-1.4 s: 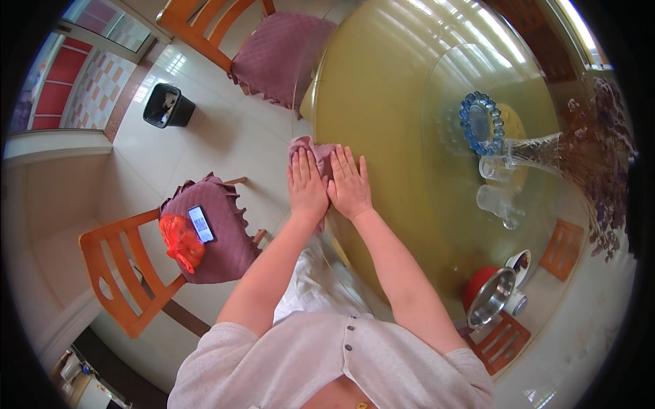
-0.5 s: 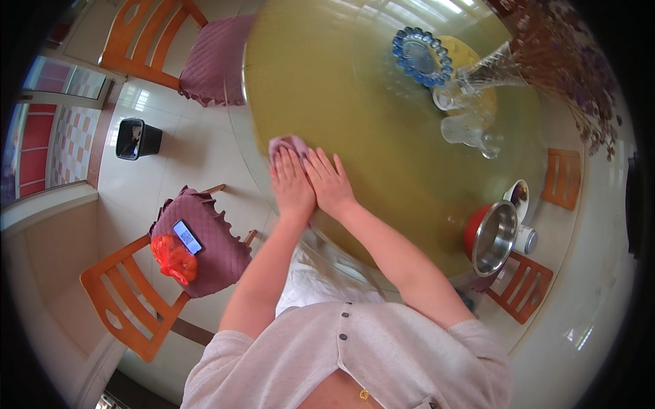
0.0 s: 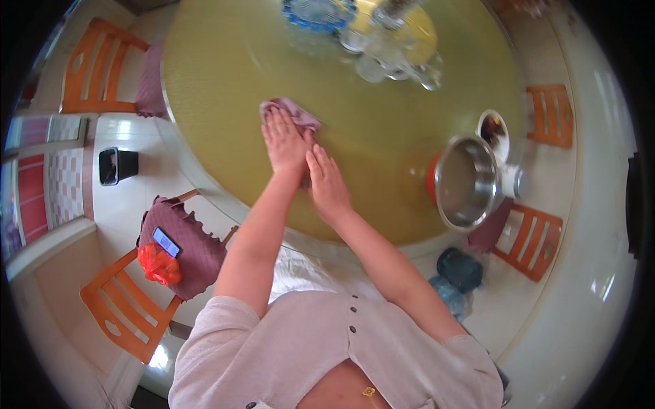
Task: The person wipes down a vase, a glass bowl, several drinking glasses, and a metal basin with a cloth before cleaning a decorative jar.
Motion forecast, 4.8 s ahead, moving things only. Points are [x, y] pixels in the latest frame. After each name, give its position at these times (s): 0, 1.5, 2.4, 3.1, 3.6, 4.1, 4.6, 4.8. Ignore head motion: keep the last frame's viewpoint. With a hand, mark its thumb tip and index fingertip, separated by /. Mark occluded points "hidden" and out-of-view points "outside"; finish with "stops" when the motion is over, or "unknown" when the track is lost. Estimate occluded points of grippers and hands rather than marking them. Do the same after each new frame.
pink-purple cloth: [292, 118] [397, 207] [385, 175] [362, 194] [348, 167] [442, 194] [440, 167] [432, 164]
left hand: [307, 128]/[280, 108] [392, 232]/[396, 209] [386, 185]/[393, 164] [341, 140]/[341, 143] [345, 139]/[344, 147] [432, 187]/[427, 186] [437, 178]/[429, 161] [441, 171]/[425, 164]
right hand: [316, 177]/[311, 153] [390, 232]/[397, 214] [387, 191]/[394, 173] [368, 182]/[380, 170] [359, 159]/[357, 153] [468, 201]/[471, 185] [444, 179]/[448, 160] [428, 179]/[433, 159]

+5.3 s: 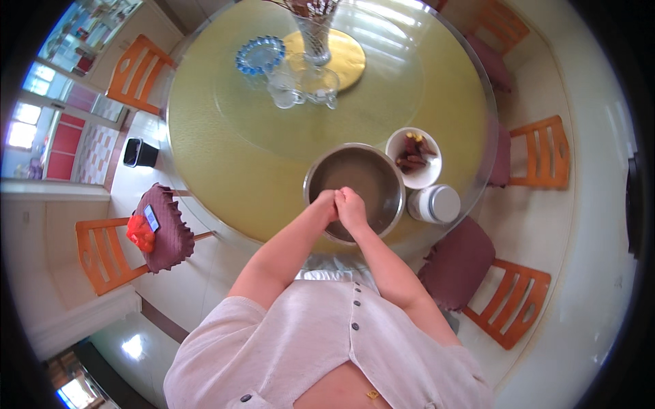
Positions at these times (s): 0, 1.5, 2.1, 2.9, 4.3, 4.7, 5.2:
pink-purple cloth: hidden [345, 187] hidden hidden [336, 197] [254, 196] [252, 164]
left hand: [342, 190]/[349, 192] [331, 181]/[347, 190] [338, 186]/[349, 197] [345, 189]/[345, 201] [316, 185]/[311, 180] [238, 197]/[231, 182] [263, 173]/[262, 154]
right hand: [336, 191]/[338, 196] [339, 186]/[339, 177] [344, 178]/[338, 180] [350, 181]/[343, 185] [357, 191]/[354, 185] [272, 196]/[276, 183] [261, 185]/[268, 160]

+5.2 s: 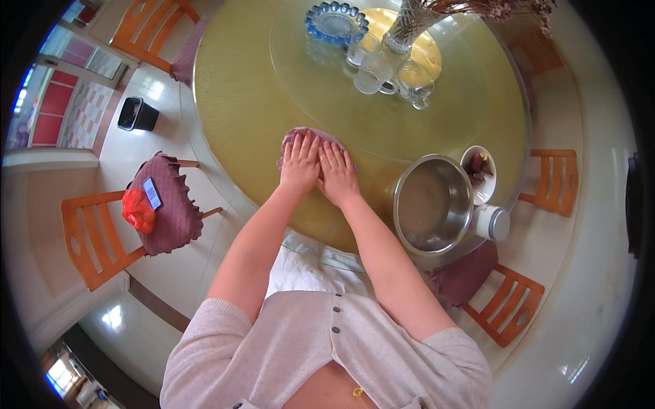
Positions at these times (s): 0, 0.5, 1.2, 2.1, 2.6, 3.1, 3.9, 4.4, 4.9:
pink-purple cloth: [311, 145] [312, 212] [340, 202] [341, 203] [337, 200] [360, 179] [484, 238] [509, 202] [492, 217]
steel basin with red outside: [433, 203] [433, 203] [433, 203] [433, 203] [415, 191] [395, 194] [414, 207] stops
left hand: [324, 158]/[324, 135] [302, 220]/[299, 197] [340, 212]/[343, 186] [351, 188]/[333, 179] [328, 194]/[319, 191] [355, 175]/[346, 177] [485, 223]/[482, 220] [486, 231]/[479, 200] [486, 222]/[479, 198]
right hand: [320, 172]/[331, 144] [303, 247]/[315, 211] [348, 244]/[354, 221] [435, 226]/[436, 220] [444, 216]/[444, 209] [415, 241]/[415, 238] [496, 228]/[487, 219] [510, 204]/[511, 192] [492, 227]/[491, 220]

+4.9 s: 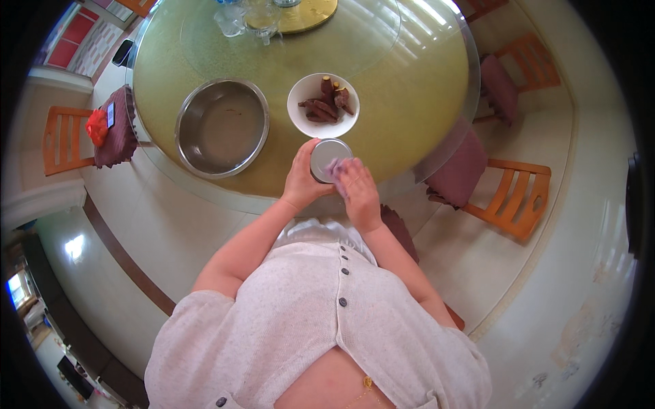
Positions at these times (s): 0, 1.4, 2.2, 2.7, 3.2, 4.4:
pink-purple cloth: [338, 172] [401, 142] [410, 115] [400, 110] [409, 117] [416, 128]
white tea canister with silver lid: [331, 162] [382, 143] [402, 125] [395, 122] [397, 122] [403, 124]
left hand: [335, 181]/[318, 141] [386, 167]/[369, 126] [410, 146]/[386, 107] [404, 145]/[386, 100] [406, 131]/[375, 102] [403, 121]/[382, 101]
right hand: [337, 186]/[332, 174] [391, 155]/[401, 135] [412, 126]/[413, 108] [400, 104]/[392, 94] [412, 117]/[409, 102] [411, 115]/[410, 104]

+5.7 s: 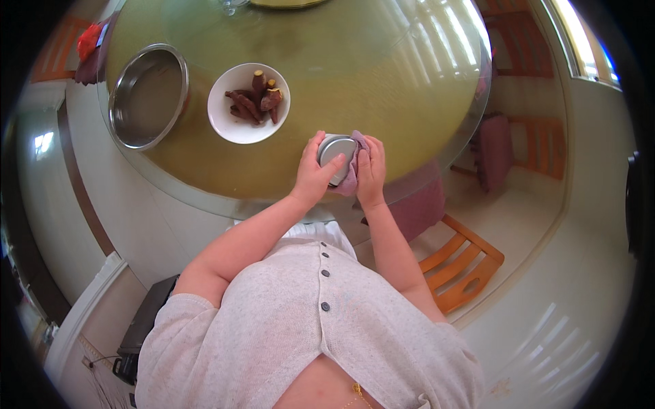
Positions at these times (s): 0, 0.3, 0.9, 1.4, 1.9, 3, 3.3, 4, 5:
pink-purple cloth: [353, 166] [357, 175] [364, 137] [379, 134] [407, 135] [359, 175] [335, 147] [389, 172] [320, 129]
white tea canister with silver lid: [337, 160] [341, 159] [341, 138] [358, 131] [376, 119] [378, 96] [381, 109] [313, 147] [297, 82]
left hand: [340, 158]/[323, 136] [337, 155]/[321, 134] [335, 172]/[322, 116] [352, 162]/[359, 105] [366, 163]/[370, 79] [371, 146]/[343, 39] [369, 142]/[350, 59] [284, 176]/[312, 83] [265, 68]/[291, 40]
right hand: [359, 152]/[356, 140] [346, 178]/[369, 158] [368, 128]/[367, 114] [393, 124]/[385, 111] [393, 161]/[420, 101] [343, 175]/[355, 172] [326, 153]/[338, 146] [420, 160]/[418, 140] [313, 154]/[321, 129]

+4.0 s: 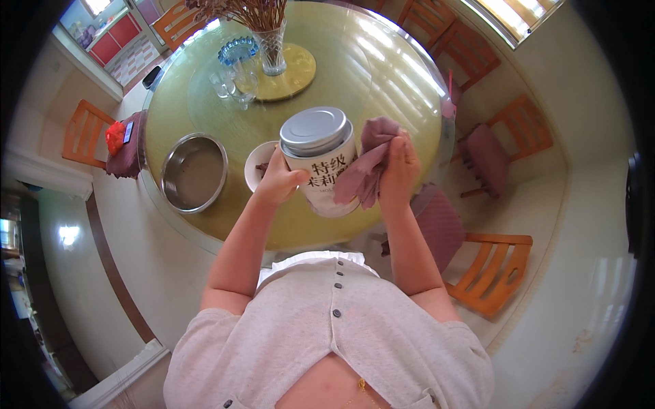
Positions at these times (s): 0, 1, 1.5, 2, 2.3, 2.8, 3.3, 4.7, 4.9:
pink-purple cloth: [368, 161] [322, 149] [335, 148] [309, 157] [353, 124] [347, 121] [315, 166] [342, 146] [334, 142]
white tea canister with silver lid: [321, 162] [304, 131] [295, 123] [295, 128] [315, 135] [310, 133] stops
left hand: [308, 173]/[312, 131] [286, 122]/[294, 110] [269, 108]/[284, 101] [284, 114]/[281, 102] [292, 115]/[292, 106] [290, 124]/[302, 117] [287, 122]/[301, 116] [285, 120]/[301, 119] [286, 126]/[299, 117]
right hand: [381, 144]/[376, 136] [323, 166]/[322, 147] [351, 160]/[349, 149] [324, 161]/[318, 150] [348, 132]/[343, 121] [341, 137]/[339, 128] [313, 168]/[313, 164] [339, 153]/[345, 150] [322, 147]/[332, 141]

